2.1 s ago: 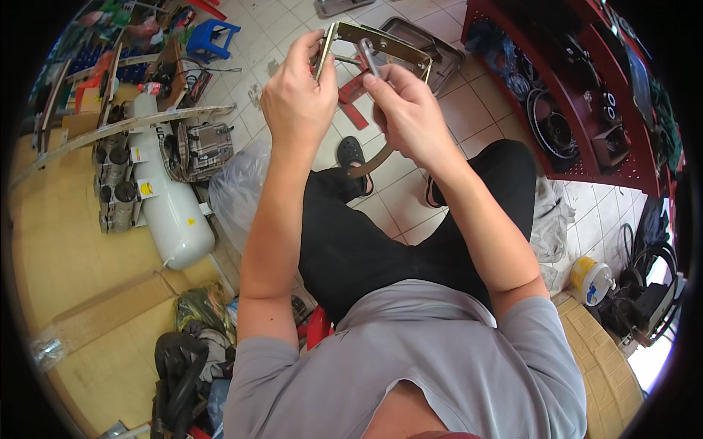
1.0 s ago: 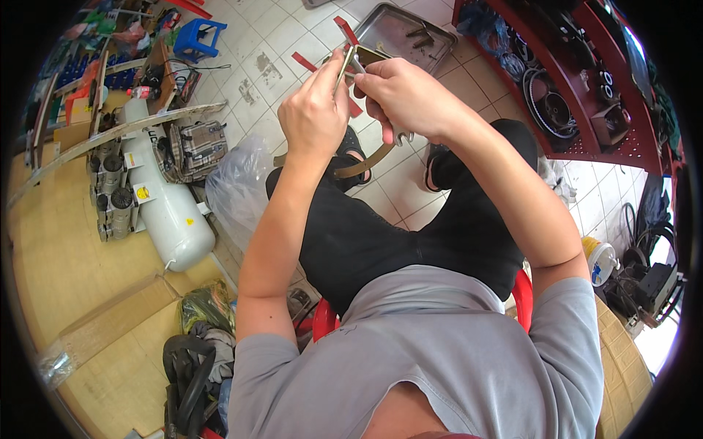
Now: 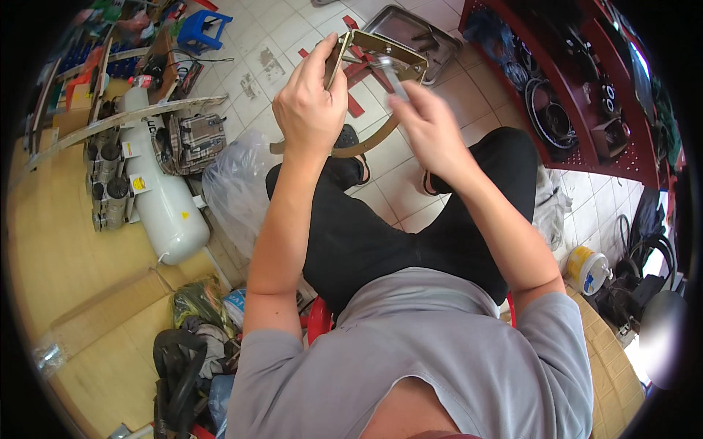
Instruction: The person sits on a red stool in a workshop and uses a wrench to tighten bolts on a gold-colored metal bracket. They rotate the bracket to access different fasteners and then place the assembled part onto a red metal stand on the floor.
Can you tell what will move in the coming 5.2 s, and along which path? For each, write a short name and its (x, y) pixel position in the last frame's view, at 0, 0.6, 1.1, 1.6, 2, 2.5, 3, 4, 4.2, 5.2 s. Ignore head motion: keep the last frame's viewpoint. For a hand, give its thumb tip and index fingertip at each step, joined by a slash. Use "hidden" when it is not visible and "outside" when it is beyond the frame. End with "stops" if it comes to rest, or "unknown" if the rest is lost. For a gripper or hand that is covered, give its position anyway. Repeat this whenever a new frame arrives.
gold metal bracket with curved arms: (387, 49) (376, 32) (481, 68) (498, 80) (464, 61) (374, 111) (343, 94) (333, 103) (332, 100) (339, 98)
silver combination wrench: (398, 87) (449, 13) (561, 66) (536, 62) (534, 64) (378, 68) (393, 135) (369, 153) (369, 151) (426, 85)
left hand: (340, 64)/(332, 38) (356, 73)/(312, 54) (475, 119)/(389, 33) (500, 112)/(413, 28) (457, 91)/(380, 31) (346, 90)/(371, 93) (332, 81)/(338, 100) (315, 89)/(327, 112) (315, 89)/(326, 114) (316, 93)/(326, 121)
right hand: (394, 91)/(401, 99) (418, 22)/(429, 9) (513, 46)/(518, 36) (511, 66)/(490, 51) (499, 51)/(506, 41) (385, 51)/(379, 33) (412, 141)/(420, 131) (384, 163)/(394, 156) (383, 162)/(397, 155) (413, 79)/(399, 94)

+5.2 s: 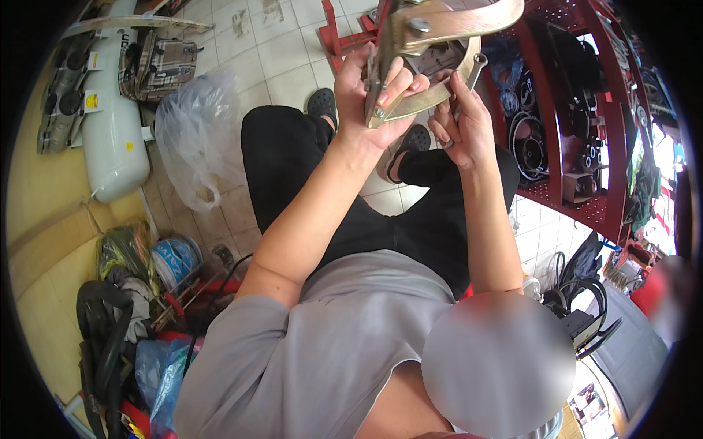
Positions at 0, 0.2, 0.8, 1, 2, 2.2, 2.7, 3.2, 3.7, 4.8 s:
gold metal bracket with curved arms: (387, 57) (397, 70) (408, 68) (418, 82) (436, 46) (432, 48) (421, 52) (459, 32) (461, 59) (460, 72)
silver combination wrench: (470, 83) (468, 77) (553, 98) (479, 73) (491, 66) (474, 67) (469, 78) (511, 77) (504, 77) (503, 131)
left hand: (370, 41)/(372, 73) (376, 43)/(382, 69) (373, 51)/(381, 61) (375, 55)/(386, 68) (399, 55)/(382, 39) (395, 47)/(382, 39) (392, 49)/(383, 46) (412, 32)/(414, 12) (425, 69)/(443, 36) (445, 56)/(453, 38)
right hand: (461, 73)/(440, 80) (458, 72)/(438, 78) (492, 87)/(521, 45) (460, 74)/(443, 29) (467, 61)/(472, 60) (451, 62)/(455, 66) (451, 73)/(451, 70) (493, 67)/(484, 55) (484, 71)/(472, 54) (470, 111)/(456, 94)

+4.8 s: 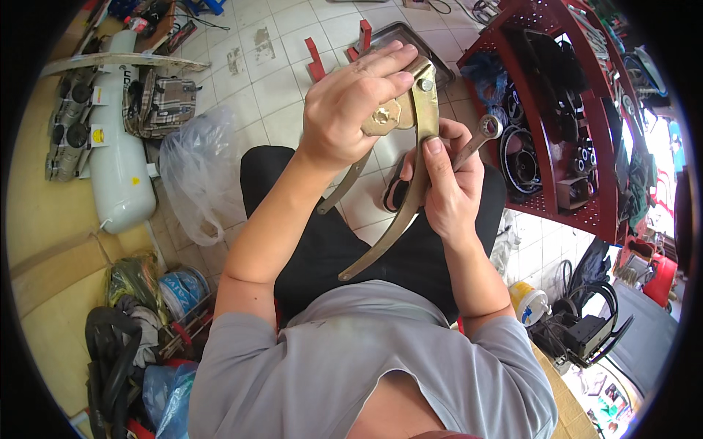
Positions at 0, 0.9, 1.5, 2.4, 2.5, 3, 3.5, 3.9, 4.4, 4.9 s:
gold metal bracket with curved arms: (417, 104) (413, 96) (426, 92) (414, 118) (413, 117) (336, 77) (368, 114) (383, 167) (385, 174) (384, 175)
silver combination wrench: (467, 154) (464, 141) (482, 138) (482, 133) (482, 131) (423, 88) (393, 71) (409, 120) (409, 126) (413, 126)
left hand: (402, 90)/(402, 74) (403, 90)/(402, 64) (400, 133)/(376, 78) (423, 158)/(412, 80) (424, 158)/(413, 80) (294, 74)/(289, 29) (284, 58)/(357, 56) (326, 99)/(381, 107) (339, 108)/(383, 106) (350, 115)/(387, 111)
right hand: (430, 140)/(418, 125) (432, 133)/(415, 117) (454, 128)/(433, 113) (452, 131)/(433, 132) (452, 131)/(434, 134) (435, 105)/(428, 94) (414, 80)/(421, 74) (422, 125)/(431, 120) (424, 135)/(430, 130) (431, 133)/(437, 128)

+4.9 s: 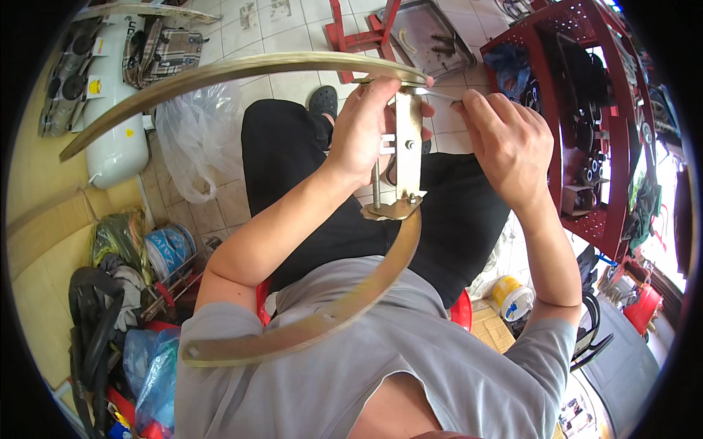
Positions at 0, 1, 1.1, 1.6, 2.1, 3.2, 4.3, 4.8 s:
gold metal bracket with curved arms: (409, 145) (418, 146) (418, 145) (424, 151) (417, 163) (426, 86) (411, 66) (404, 63)
silver combination wrench: (448, 99) (456, 97) (456, 98) (458, 108) (510, 104) (488, 105) (420, 99) (420, 77)
left hand: (382, 74)/(421, 78) (382, 71)/(423, 77) (377, 68)/(424, 74) (370, 65)/(429, 71) (379, 76)/(438, 87) (444, 132)/(435, 43) (355, 79)/(372, 86) (381, 76)/(377, 84)
right hand: (465, 110)/(474, 106) (470, 111)/(486, 111) (468, 108)/(484, 109) (462, 116)/(470, 108) (491, 111)/(485, 114) (454, 93)/(431, 99) (407, 99)/(412, 89) (408, 76)/(408, 80)

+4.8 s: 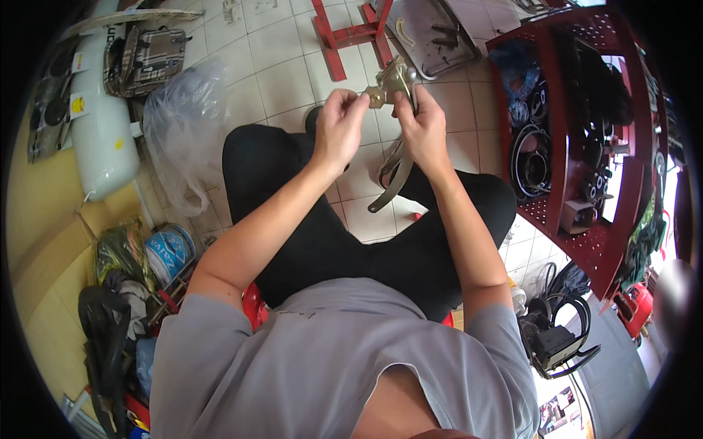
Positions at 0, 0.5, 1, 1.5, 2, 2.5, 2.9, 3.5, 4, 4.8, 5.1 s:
gold metal bracket with curved arms: (393, 79) (372, 42) (389, 20) (390, 40) (393, 40) (391, 35) (393, 30) (374, 16) (381, 5) (379, 27) (380, 25)
silver combination wrench: (411, 97) (379, 62) (413, 44) (413, 39) (418, 34) (416, 30) (421, 24) (418, 8) (379, 20) (404, 8) (405, 20)
left hand: (365, 96)/(361, 103) (357, 62)/(379, 65) (359, 26)/(376, 38) (391, 42)/(396, 50) (389, 36)/(396, 45) (387, 32)/(393, 41) (392, 32)/(397, 38) (368, 22)/(377, 28) (341, 18)/(357, 20) (360, 35)/(371, 38) (369, 36)/(377, 39)
right hand: (397, 96)/(398, 99) (376, 69)/(380, 66) (413, 50)/(418, 48) (409, 42)/(403, 30) (407, 38)/(404, 29) (404, 34)/(401, 25) (407, 29)/(402, 22) (409, 13)/(410, 9) (388, 29)/(390, 28) (414, 9)/(416, 14) (414, 21)/(414, 22)

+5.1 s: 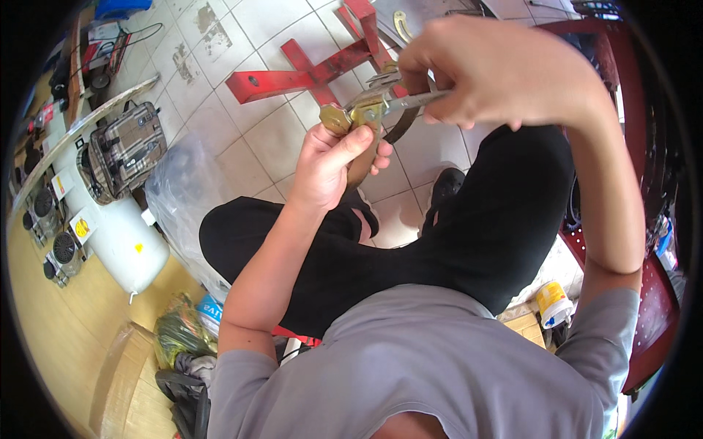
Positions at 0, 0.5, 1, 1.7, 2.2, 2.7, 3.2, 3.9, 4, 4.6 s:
gold metal bracket with curved arms: (376, 92) (383, 75) (381, 60) (362, 43) (369, 50) (373, 55) (386, 94) (380, 84) (377, 80) (363, 75)
silver combination wrench: (423, 100) (402, 98) (401, 91) (369, 109) (356, 111) (364, 114) (418, 122) (423, 112) (411, 112) (425, 68)
left hand: (361, 126)/(377, 124) (357, 123)/(371, 121) (329, 116)/(356, 114) (298, 102)/(325, 99) (309, 102)/(334, 104) (314, 102)/(335, 105) (370, 120)/(376, 123) (375, 113)/(387, 115) (368, 107)/(383, 109) (348, 111)/(362, 114)
right hand: (443, 106)/(441, 95) (453, 109)/(430, 86) (451, 101)/(439, 87) (384, 132)/(392, 120) (366, 140)/(366, 123) (380, 135)/(372, 115) (434, 141)/(428, 127) (426, 129)/(431, 124) (410, 131)/(416, 125) (439, 90)/(439, 70)

